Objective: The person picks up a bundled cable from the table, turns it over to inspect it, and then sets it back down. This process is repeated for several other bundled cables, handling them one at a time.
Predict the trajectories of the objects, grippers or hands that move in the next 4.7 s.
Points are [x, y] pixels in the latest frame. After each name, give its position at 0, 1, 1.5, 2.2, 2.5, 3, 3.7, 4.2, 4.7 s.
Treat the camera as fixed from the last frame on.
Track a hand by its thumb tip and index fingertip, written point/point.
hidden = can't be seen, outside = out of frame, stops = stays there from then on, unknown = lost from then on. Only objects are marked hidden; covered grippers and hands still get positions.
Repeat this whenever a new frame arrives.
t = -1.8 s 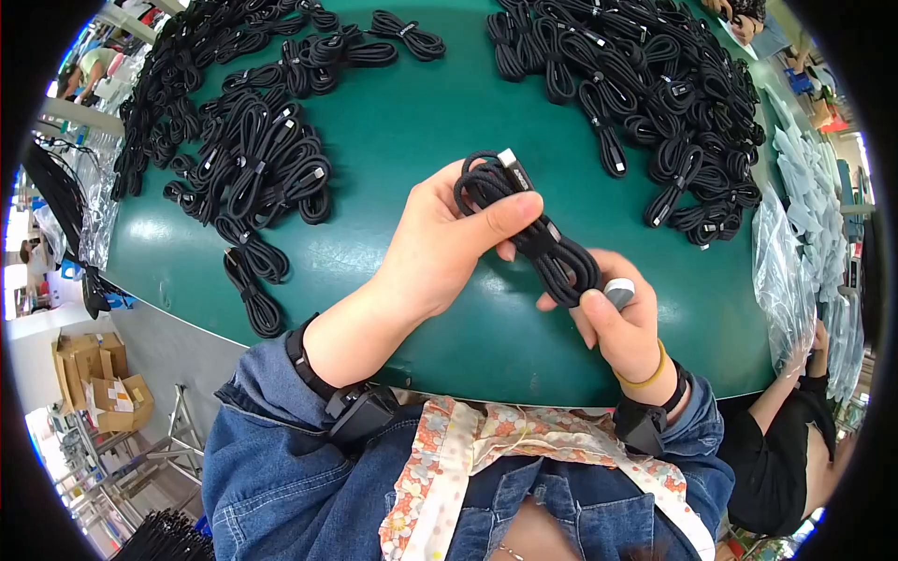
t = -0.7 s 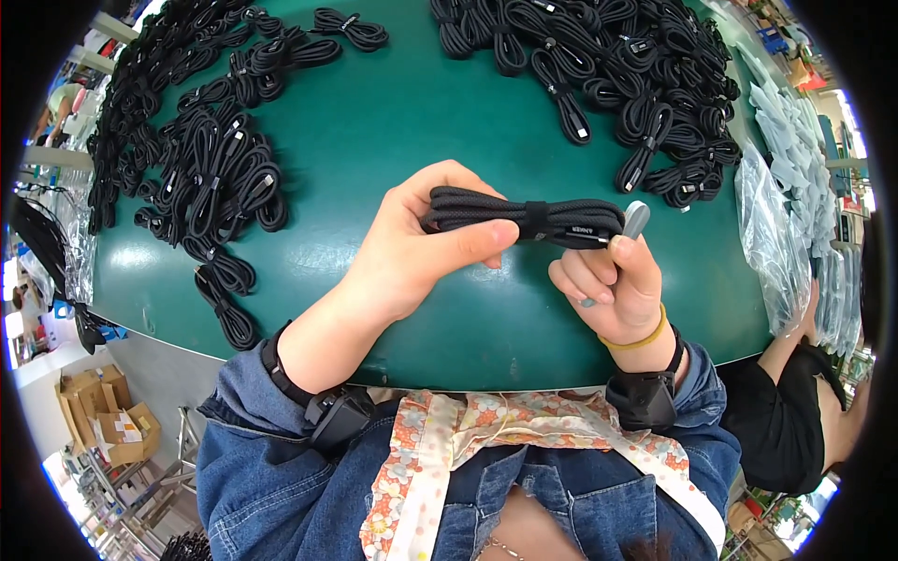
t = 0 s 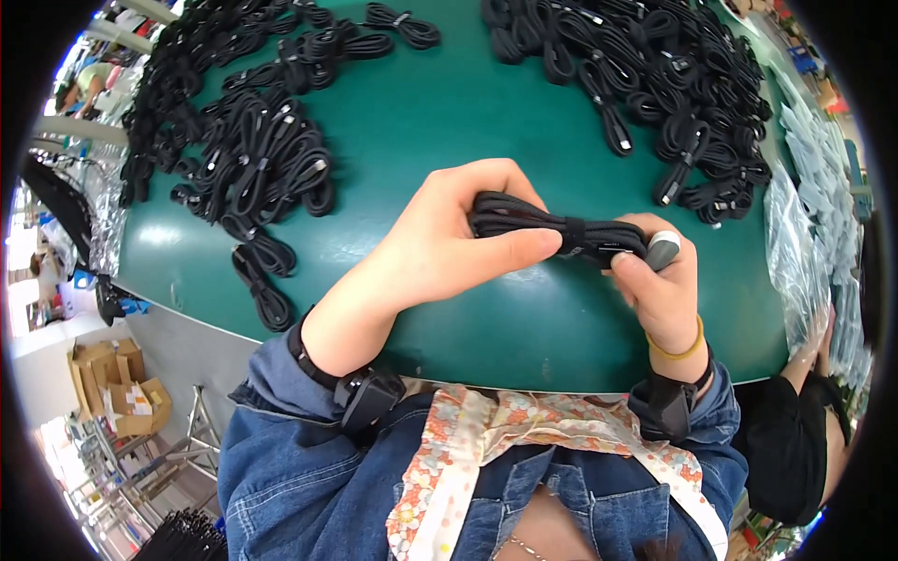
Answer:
grey thread snips: [659, 252] [647, 242] [681, 287] [672, 273] [640, 287] [637, 285] [667, 264] [630, 259] [695, 248]
bundled black cable: hidden [516, 160] [589, 212] [579, 224] [578, 213] [562, 218] [560, 227] [537, 267] hidden
bundled black cable: hidden hidden [345, 113] [345, 113] [345, 113] [345, 113] [345, 113] [345, 113] [367, 117]
left hand: [543, 256]/[535, 226] [454, 177]/[449, 96] [516, 200]/[516, 121] [493, 182]/[513, 146] [490, 176]/[508, 145] [534, 211]/[525, 145] [537, 190]/[503, 218] [451, 150]/[423, 135] [375, 130]/[372, 88]
right hand: [613, 265]/[604, 235] [615, 259]/[608, 183] [634, 299]/[657, 203] [669, 273]/[601, 274] [674, 241]/[593, 261] [664, 236]/[596, 245] [646, 255]/[613, 242] [602, 259]/[587, 261] [704, 213]/[678, 168]

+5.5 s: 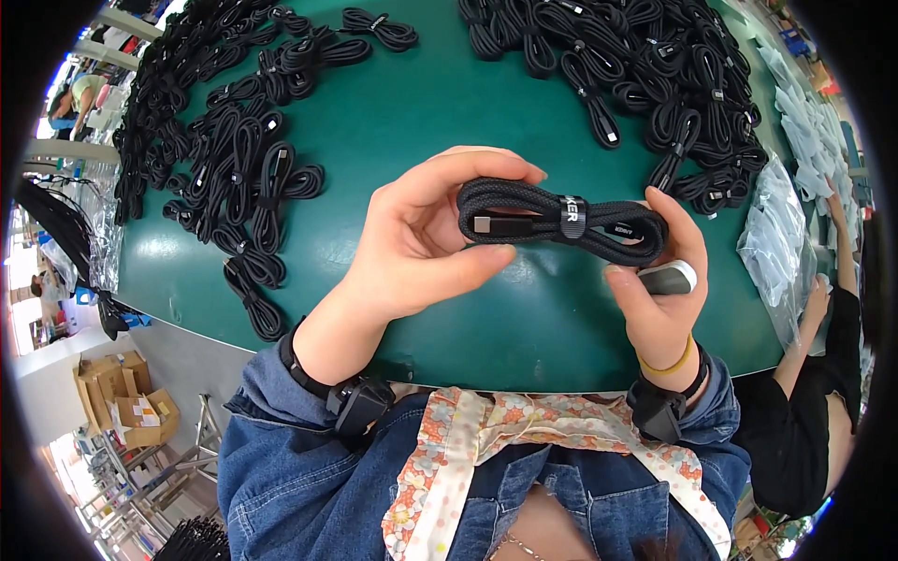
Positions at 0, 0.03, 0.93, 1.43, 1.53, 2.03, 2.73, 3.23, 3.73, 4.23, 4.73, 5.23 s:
grey thread snips: [666, 279] [667, 278] [669, 271] [673, 244] [688, 249] [661, 252] [640, 268] [634, 281] [651, 257] [596, 269] [667, 249] [638, 248]
bundled black cable: [564, 220] [564, 220] [546, 223] [593, 161] [689, 46] hidden hidden hidden hidden hidden hidden hidden
bundled black cable: [271, 196] [271, 196] [271, 196] [297, 181] [303, 178] [334, 161] [537, 223] [545, 234] [545, 231] [515, 324] hidden hidden
bundled black cable: hidden hidden hidden hidden hidden hidden hidden hidden hidden hidden [329, 154] [463, 168]
left hand: [500, 256]/[519, 163] [500, 258]/[519, 163] [469, 160]/[497, 231] [300, 132]/[262, 121] [299, 151]/[263, 134] [343, 140]/[330, 101] [508, 235]/[480, 141] [529, 284]/[514, 161] [487, 173]/[512, 209] [346, 116]/[295, 93] [344, 164]/[332, 111] [403, 148]/[407, 107]
right hand: [603, 270]/[647, 183] [603, 270]/[648, 185] [612, 270]/[621, 204] [634, 241]/[601, 193] [710, 210]/[679, 150] [652, 240]/[617, 184] [644, 270]/[572, 231] [662, 244]/[578, 220] [640, 256]/[594, 219] [581, 286]/[554, 271] [659, 243]/[639, 181] [608, 247]/[598, 193]

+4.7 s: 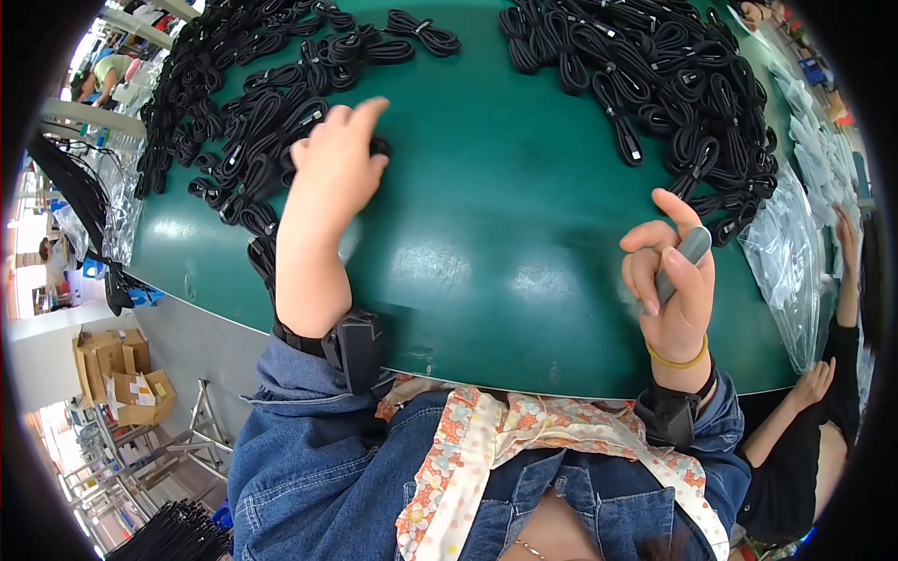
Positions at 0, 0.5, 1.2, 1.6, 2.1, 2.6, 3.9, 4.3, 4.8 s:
grey thread snips: [683, 259] [657, 258] [692, 264] [680, 267] [631, 273] [685, 256] [658, 275] [655, 270] [676, 256]
bundled black cable: [368, 147] [511, 167] [598, 241] [584, 232] [549, 303] hidden hidden hidden hidden
bundled black cable: [341, 162] [341, 162] [341, 162] [341, 162] [395, 175] [434, 186] [575, 215] [574, 205] [626, 166]
left hand: [381, 159]/[374, 106] [460, 142]/[463, 106] [528, 279]/[558, 198] [520, 184]/[531, 190] [383, 131]/[370, 106] [407, 200]/[438, 166] [550, 243]/[554, 178] [551, 227]/[544, 184] [300, 146]/[332, 67]
right hand: [676, 253]/[661, 196] [630, 255]/[623, 206] [650, 260]/[658, 222] [655, 271]/[649, 224] [616, 277]/[597, 254] [695, 229]/[676, 186] [668, 254]/[621, 258] [668, 241]/[621, 242] [687, 235]/[650, 205]

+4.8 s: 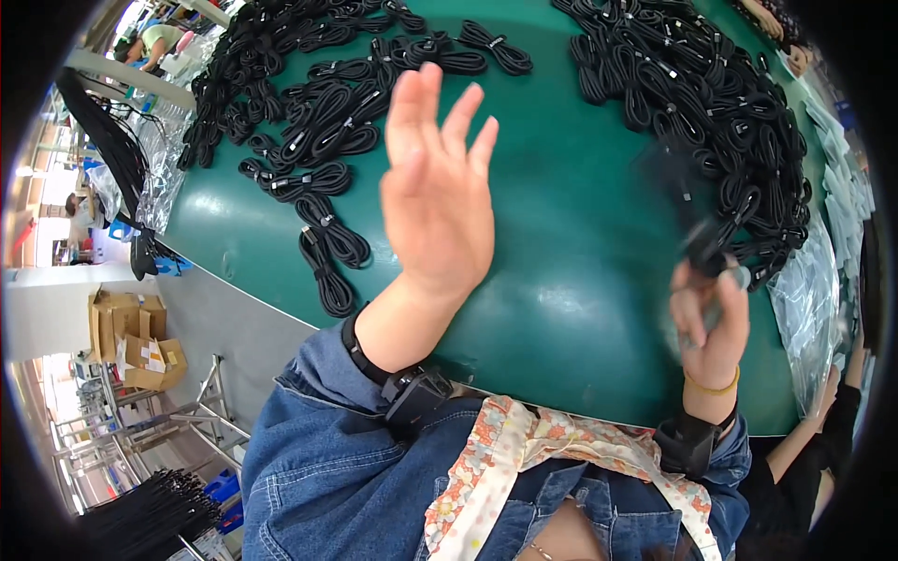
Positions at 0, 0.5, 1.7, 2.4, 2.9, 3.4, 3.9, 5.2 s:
grey thread snips: [716, 297] [716, 302] [686, 289] [720, 299] [707, 299] [672, 306] [722, 297] [658, 308]
bundled black cable: [324, 271] [324, 271] [626, 290] [648, 239] [632, 255] [607, 345] hidden hidden
bundled black cable: [334, 231] [334, 231] [334, 231] [334, 231] [334, 231] [334, 231] [519, 134] [594, 343]
left hand: [391, 143]/[423, 69] [249, 275]/[235, 206] [603, 330]/[678, 306] [613, 272]/[627, 193] [592, 188]/[609, 247] [527, 139]/[491, 116] [509, 137]/[506, 126] [517, 135]/[499, 106]
right hand: [728, 279]/[698, 246] [727, 272]/[708, 225] [649, 293]/[658, 240] [709, 283]/[715, 242] [706, 274]/[692, 263] [655, 311]/[652, 284] [742, 277]/[734, 241] [636, 324]/[617, 307]

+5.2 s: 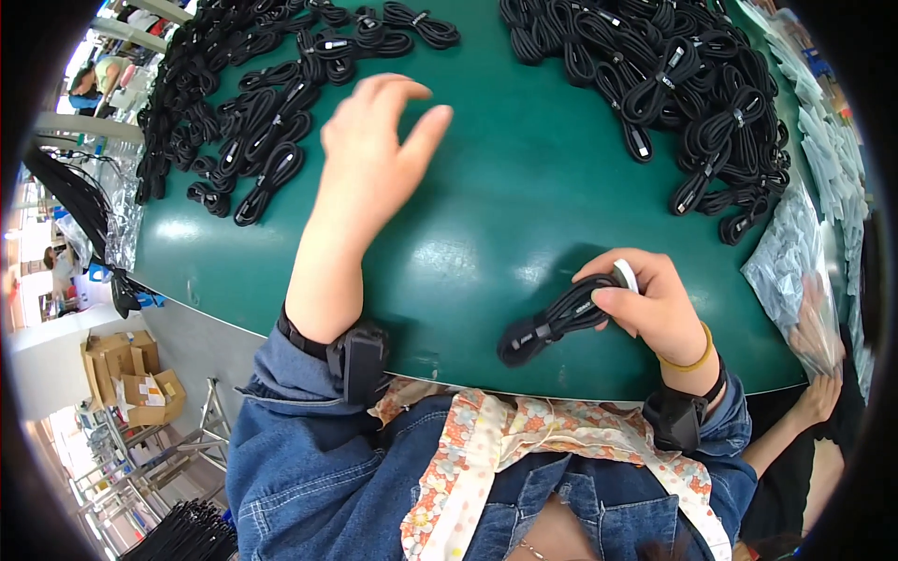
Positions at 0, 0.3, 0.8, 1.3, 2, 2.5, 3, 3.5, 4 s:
grey thread snips: [623, 276] [711, 261] [688, 268] [666, 265] [684, 279] [675, 283] [668, 260] [684, 256] [672, 258]
bundled black cable: [558, 320] [704, 50] hidden hidden hidden hidden hidden hidden hidden
bundled black cable: hidden hidden [362, 109] [490, 142] [587, 221] [597, 224] [577, 232] [591, 243] hidden
bundled black cable: hidden hidden [396, 65] [396, 65] [396, 65] [396, 65] [396, 65] [396, 65] [442, 110]
left hand: [440, 113]/[419, 86] [367, 103]/[340, 72] [372, 126]/[340, 110] [407, 125]/[431, 103] [525, 226]/[551, 160] [526, 185]/[535, 203] [513, 224]/[500, 222] [408, 123]/[380, 80] [434, 126]/[412, 113]
right hand: [600, 297]/[578, 279] [726, 227]/[713, 167] [674, 265]/[663, 204] [638, 271]/[630, 215] [636, 286]/[655, 207] [711, 246]/[632, 244] [646, 247]/[622, 230] [644, 264]/[621, 226] [654, 251]/[634, 200]

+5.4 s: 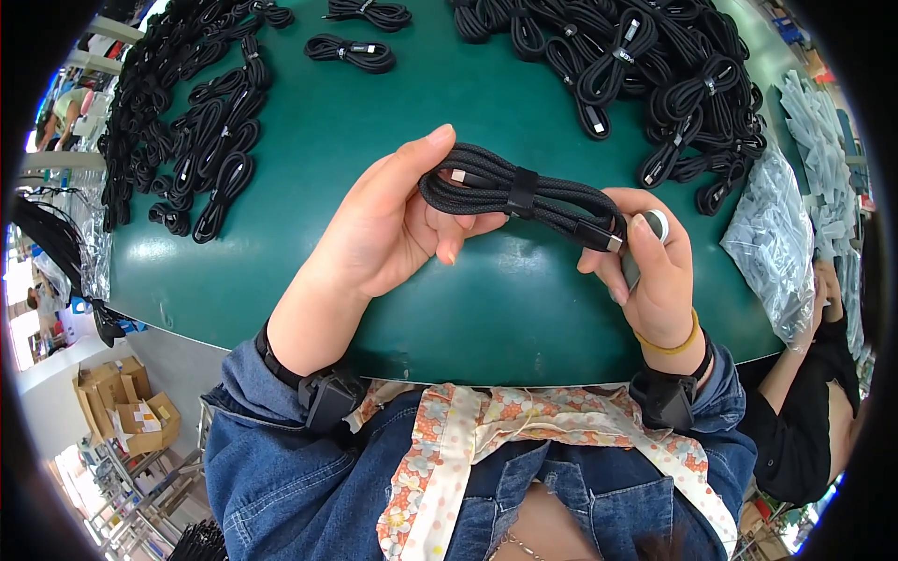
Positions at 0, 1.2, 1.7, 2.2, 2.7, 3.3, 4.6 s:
grey thread snips: [644, 241] [667, 220] [643, 233] [628, 265] [653, 240] [660, 255] [628, 241]
bundled black cable: [523, 195] outside hidden hidden hidden hidden hidden
bundled black cable: [349, 53] [349, 53] [395, 107] [504, 196] [537, 195] [534, 190] hidden
left hand: [430, 130]/[481, 182] [391, 115]/[379, 73] [384, 129]/[374, 94] [496, 193]/[490, 147] [478, 160]/[511, 174] [510, 206]/[497, 128] [387, 45]/[368, 16]
right hand: [635, 219]/[593, 200] [659, 191]/[643, 141] [621, 218]/[598, 180] [583, 267]/[586, 204] [635, 227]/[608, 202] [610, 245]/[623, 198] [597, 231]/[594, 234]

